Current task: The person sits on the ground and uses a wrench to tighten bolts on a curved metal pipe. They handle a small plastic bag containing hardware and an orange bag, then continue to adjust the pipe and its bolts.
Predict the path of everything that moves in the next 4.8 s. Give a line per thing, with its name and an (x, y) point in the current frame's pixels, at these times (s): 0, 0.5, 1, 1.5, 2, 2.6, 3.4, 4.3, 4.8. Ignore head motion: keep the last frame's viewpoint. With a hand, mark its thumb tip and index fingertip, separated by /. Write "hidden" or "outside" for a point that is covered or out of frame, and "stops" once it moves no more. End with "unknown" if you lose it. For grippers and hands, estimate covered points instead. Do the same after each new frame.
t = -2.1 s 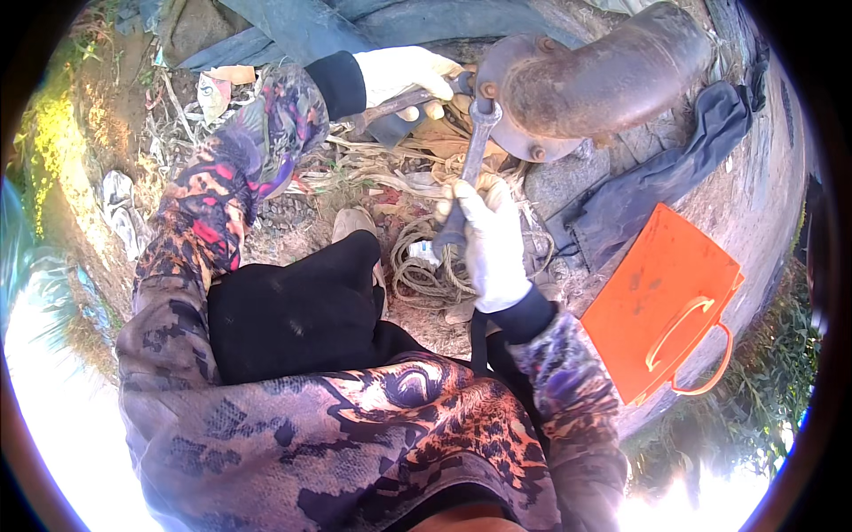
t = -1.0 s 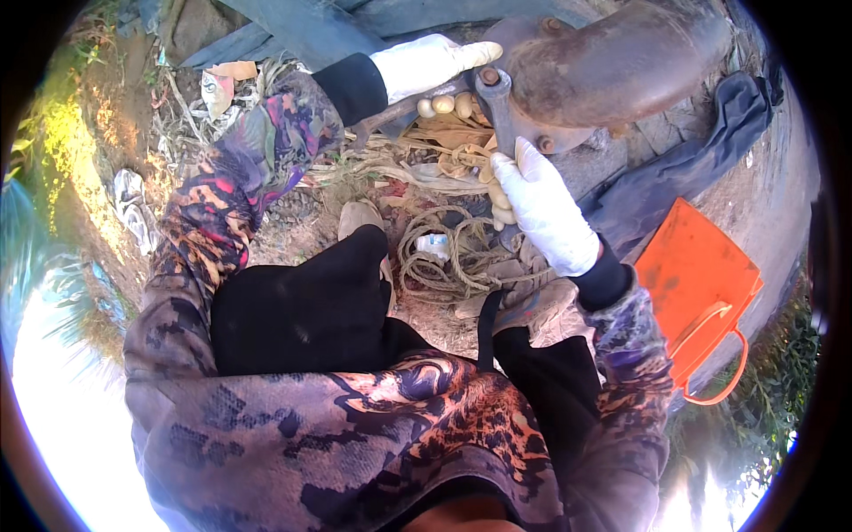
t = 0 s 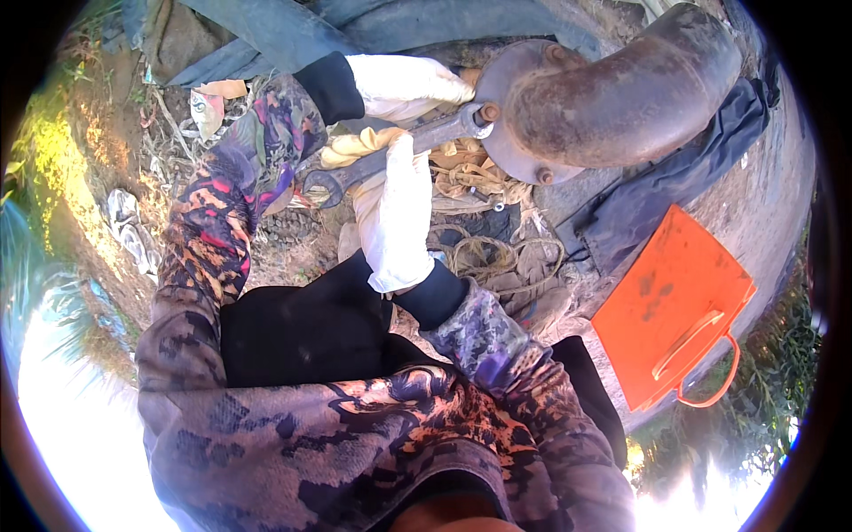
silver open-ended wrench: (393, 157) (484, 171) (459, 201) (401, 164) (448, 169) (452, 209) (510, 169) (524, 262) (524, 262)
left hand: (475, 94)/(476, 112) (463, 106)/(472, 121) (462, 99)/(474, 113) (465, 109)/(474, 125) (467, 111)/(476, 120) (465, 101)/(471, 119) (473, 102)/(475, 118) (478, 109)/(491, 103) (468, 115)/(485, 115)
right hand: (404, 142)/(381, 136) (469, 179)/(460, 203) (452, 217)/(436, 245) (425, 143)/(389, 139) (453, 155)/(419, 188) (446, 221)/(431, 256) (506, 172)/(495, 208) (496, 126)/(501, 110) (507, 98)/(507, 88)

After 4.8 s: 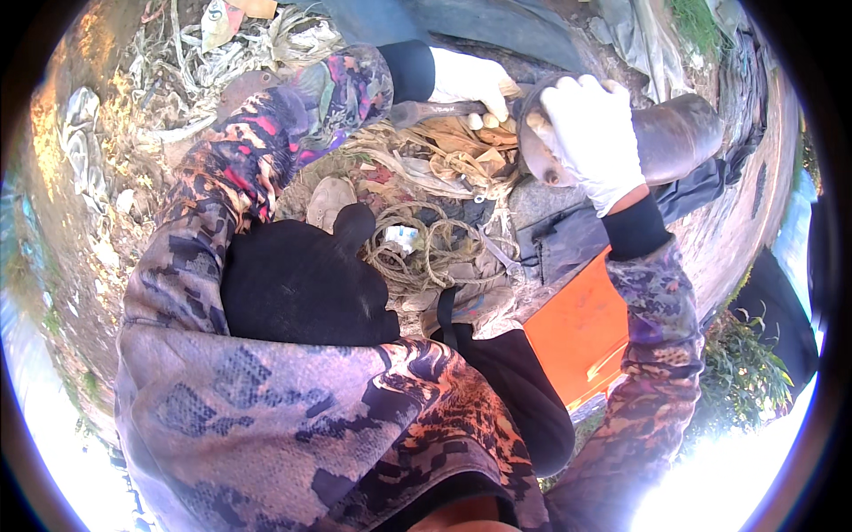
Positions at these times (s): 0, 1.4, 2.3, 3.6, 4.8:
silver open-ended wrench: (498, 253) (505, 177) (470, 106) (443, 105) (460, 140)
left hand: (510, 115)/(517, 119) (504, 113)/(506, 115) (496, 105)/(503, 108) (505, 111)/(510, 115) (504, 113)/(512, 114)
right hand: (549, 115)/(552, 107) (496, 184)/(479, 189) (502, 108)/(465, 87) (487, 107)/(456, 77) (499, 139)/(461, 115)

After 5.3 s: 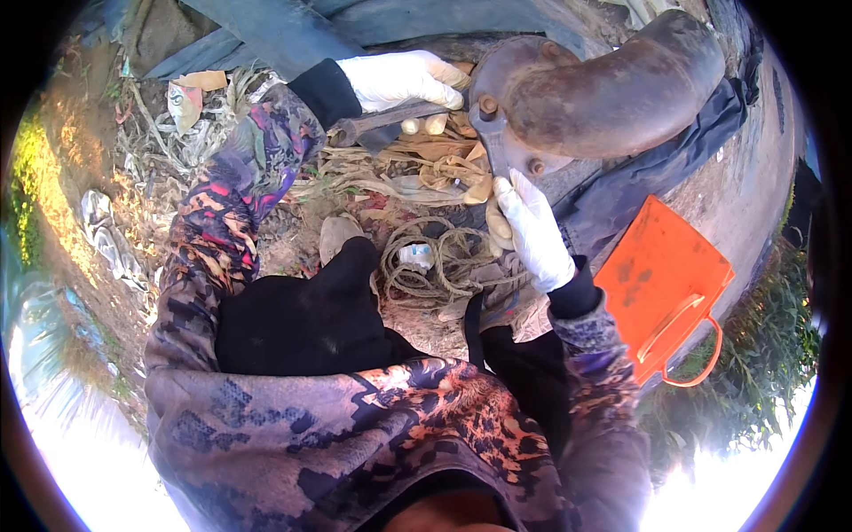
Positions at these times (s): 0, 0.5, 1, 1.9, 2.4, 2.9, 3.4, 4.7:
silver open-ended wrench: (501, 165) (514, 255) stops
dark rusty wrench: (393, 117) (388, 125) (377, 136) (387, 144) (379, 228) stops
left hand: (456, 100)/(465, 106) (452, 101)/(463, 92) (465, 113)/(480, 107) (457, 129)/(476, 119) (472, 80)/(488, 67) (476, 85)/(495, 82) (481, 77)/(503, 88) (470, 72)/(499, 82)
right hand: (493, 182)/(476, 202) (508, 208)/(517, 201) (486, 104)/(483, 81) (495, 103)/(494, 75) (497, 101)/(477, 73) (507, 99)/(492, 69) (504, 107)/(494, 76) (482, 101)/(492, 73)

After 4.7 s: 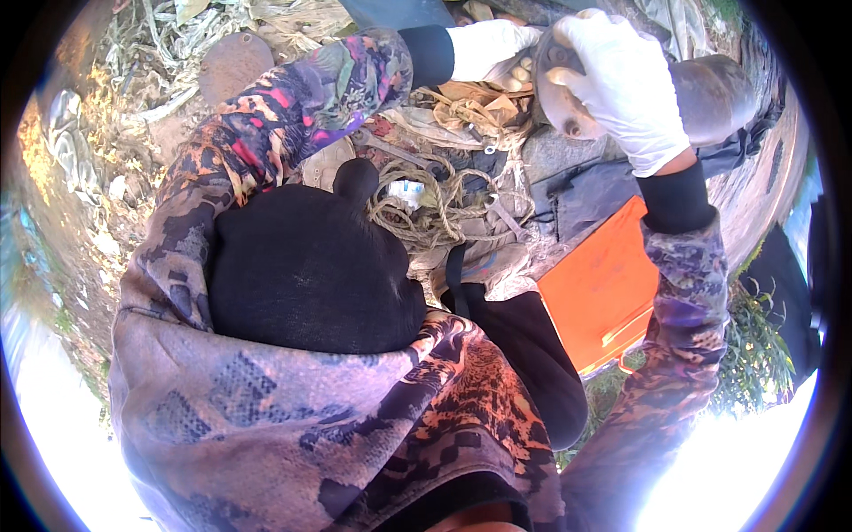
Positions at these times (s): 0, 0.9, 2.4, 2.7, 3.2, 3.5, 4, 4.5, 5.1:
rusty bolt: hidden hidden (559, 60) (556, 59) (524, 44) (502, 36) (325, 125) hidden hidden
left hand: (535, 34)/(556, 53) (533, 35)/(550, 57) (540, 43)/(554, 60) (535, 40)/(548, 58) (539, 35)/(545, 54) (512, 22)/(517, 42) (329, 90)/(335, 107) (237, 83)/(244, 70) (227, 80)/(222, 62)
right hand: (554, 62)/(573, 43) (562, 67)/(567, 41) (571, 70)/(582, 55) (570, 69)/(571, 50) (553, 118)/(567, 99) (477, 159)/(487, 153) (365, 154)/(381, 136) (496, 153)/(502, 150) (472, 144)/(486, 136)

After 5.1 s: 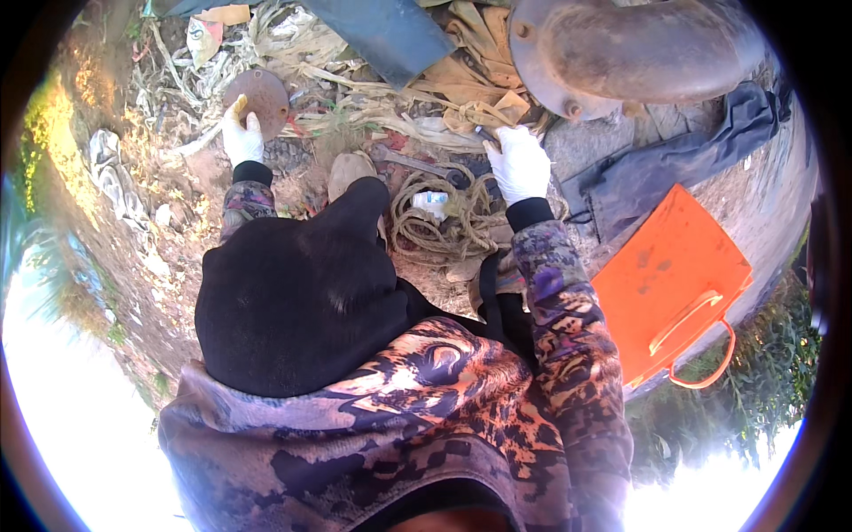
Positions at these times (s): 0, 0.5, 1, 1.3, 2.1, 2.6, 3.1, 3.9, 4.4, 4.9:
dark steel bolt: (486, 136) (473, 112) (504, 59) (521, 32) stops
left hand: (251, 113)/(243, 98) (461, 117)/(487, 83) (491, 34)/(499, 20) (499, 37)/(507, 24) (499, 22)/(498, 26) (489, 25)/(503, 28) (507, 5)/outside outside outside outside
right hand: (490, 144)/(502, 135) (472, 126)/(486, 112) (571, 129)/(554, 132) (579, 128)/(564, 133) (602, 103)/(581, 81) (638, 120)/(626, 103) (647, 105)/(627, 84) (675, 136)/(667, 110) unknown

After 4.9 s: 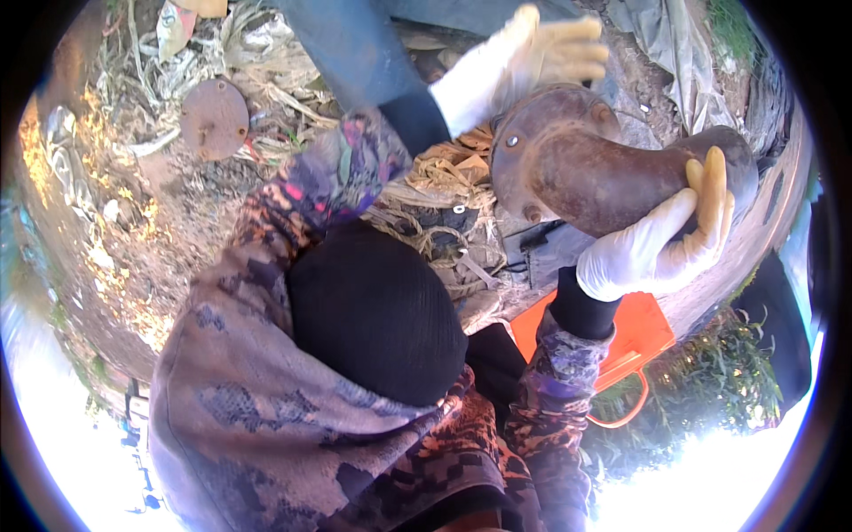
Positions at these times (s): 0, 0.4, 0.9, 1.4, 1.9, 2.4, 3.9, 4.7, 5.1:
left hand: (524, 11)/(592, 34) outside/(591, 3) (505, 11)/(569, 15) (529, 19)/(574, 26) (534, 121)/(531, 45) (517, 85)/(518, 37) (511, 79)/(542, 52) (462, 82)/(472, 71) (399, 73)/(423, 69)
right hand: (695, 191)/(712, 167) (687, 195)/(704, 170) (693, 203)/(709, 175) (698, 188)/(704, 163) (774, 241)/(779, 215) (756, 148)/(746, 121) (764, 162)/(755, 136) (759, 158)/(750, 136) (760, 157)/(752, 131)

